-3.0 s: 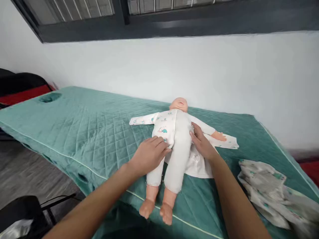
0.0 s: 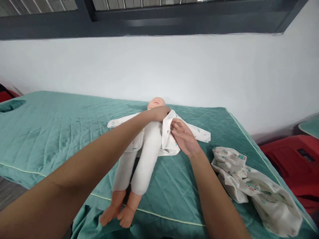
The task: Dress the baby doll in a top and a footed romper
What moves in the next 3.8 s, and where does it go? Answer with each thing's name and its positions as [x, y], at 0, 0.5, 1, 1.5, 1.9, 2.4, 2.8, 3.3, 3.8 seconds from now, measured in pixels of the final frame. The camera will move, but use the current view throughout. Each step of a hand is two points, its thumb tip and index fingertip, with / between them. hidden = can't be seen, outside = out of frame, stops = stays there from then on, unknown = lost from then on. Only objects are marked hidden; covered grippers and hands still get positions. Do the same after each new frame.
white patterned baby top: [167, 131] [166, 130] [159, 129] [156, 128] [156, 126] [152, 126] [152, 125] [147, 127] [150, 130]
left hand: [170, 119]/[169, 118] [166, 115]/[172, 110] [163, 123]/[167, 111] [154, 113]/[158, 106] [147, 113]/[148, 104] [124, 146]/[128, 141] [127, 150]/[131, 140] [131, 154]/[133, 137] [129, 150]/[131, 142]
right hand: [172, 130]/[172, 120] [169, 137]/[165, 129] [165, 142]/[161, 136] [162, 143]/[158, 136] [160, 138]/[159, 140] [158, 150]/[162, 146] [155, 140]/[158, 140] [144, 129]/[145, 133] [165, 164]/[173, 150]

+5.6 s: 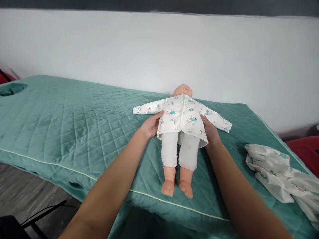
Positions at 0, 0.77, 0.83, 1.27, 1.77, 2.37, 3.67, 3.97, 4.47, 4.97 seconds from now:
white patterned baby top: [182, 115] [182, 116] [182, 116] [182, 116] [182, 116] [182, 110] [185, 131] stops
white patterned baby pants: [283, 178] [283, 178] [283, 178] [283, 178] [283, 178] [283, 178] [262, 161] [249, 166] [173, 188] [185, 171]
left hand: [166, 111]/[171, 112] [138, 100]/[141, 100] [138, 100]/[140, 100] [132, 102]/[136, 102] [134, 105]/[129, 99] [182, 135]/[187, 116] [144, 148]/[147, 143] [175, 172]/[174, 165] unknown
right hand: [201, 113]/[196, 113] [226, 120]/[227, 116] stops

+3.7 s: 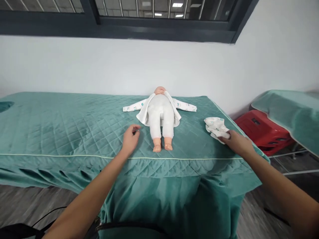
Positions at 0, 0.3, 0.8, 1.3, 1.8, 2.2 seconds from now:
white patterned baby pants: [218, 129] [206, 130] [159, 143] [158, 120] [163, 122] [163, 122]
left hand: [139, 131]/[140, 127] [157, 130]/[158, 130] [157, 114]/[153, 105] [142, 59]/[131, 64] [149, 53]/[143, 55] [149, 71]/[149, 80]
right hand: [218, 135]/[225, 134] [205, 127]/[208, 128] [167, 162]/[171, 155] [167, 76]/[172, 86] [174, 41]/[187, 77] [170, 110]/[171, 113]

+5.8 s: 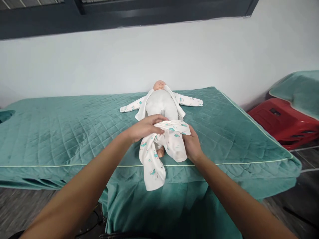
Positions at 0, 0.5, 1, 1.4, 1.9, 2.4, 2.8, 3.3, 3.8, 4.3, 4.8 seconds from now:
white patterned baby pants: [162, 143] [163, 130] [157, 130] [156, 131] [157, 129] [160, 127] [160, 128] [160, 127] [164, 135] [166, 146] [164, 146]
left hand: [166, 133]/[171, 121] [164, 115]/[165, 110] [155, 115]/[155, 110] [153, 115]/[155, 112] [154, 121]/[157, 118] [154, 114]/[153, 115] [154, 124]/[156, 120] [148, 115]/[152, 116] [154, 128]/[159, 130] [154, 155]/[153, 153] [154, 153]/[154, 155]
right hand: [179, 130]/[178, 124] [180, 117]/[178, 116] [165, 118]/[165, 110] [154, 117]/[154, 119] [160, 106]/[161, 113] [156, 113]/[158, 112] [158, 111]/[159, 111] [156, 119]/[151, 117] [157, 125]/[158, 123] [163, 133]/[160, 136] [162, 134]/[164, 137]

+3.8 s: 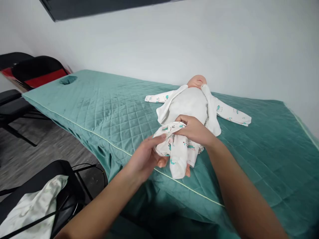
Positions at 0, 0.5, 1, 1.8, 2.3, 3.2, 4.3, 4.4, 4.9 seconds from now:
white patterned baby pants: [177, 146] [176, 157] [174, 156] [171, 146] [175, 137] [178, 138] stops
left hand: [168, 134]/[174, 139] [157, 163]/[159, 159] [159, 160]/[158, 161] [162, 124]/[160, 124] [167, 117]/[167, 113] [153, 107]/[157, 114] [163, 96]/[160, 100] [160, 98]/[159, 101] [156, 97]/[157, 96]
right hand: [174, 130]/[176, 128] [178, 140]/[173, 142] [177, 142]/[178, 145] [173, 137]/[172, 135] [176, 125]/[176, 128] [208, 106]/[208, 106] [228, 112]/[231, 121] [231, 117]/[234, 125] [237, 121]/[238, 125]

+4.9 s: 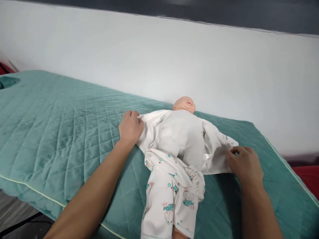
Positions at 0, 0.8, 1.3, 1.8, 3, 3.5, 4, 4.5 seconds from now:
white patterned baby top: [180, 135] [187, 134] stops
white patterned baby pants: [173, 188] [169, 202] [167, 193] [168, 192] [174, 173] [175, 176] stops
left hand: [140, 119]/[140, 117] [160, 182]/[161, 176] [165, 155]/[159, 156] [168, 150]/[161, 153] [163, 135]/[157, 134] [160, 127]/[159, 129] [164, 132]/[159, 131] [166, 139]/[161, 137]
right hand: [228, 149]/[229, 154] [176, 179]/[180, 176] [181, 188]/[186, 186] [199, 203]/[195, 190] [202, 141]/[203, 140] [201, 143]/[201, 143] stops

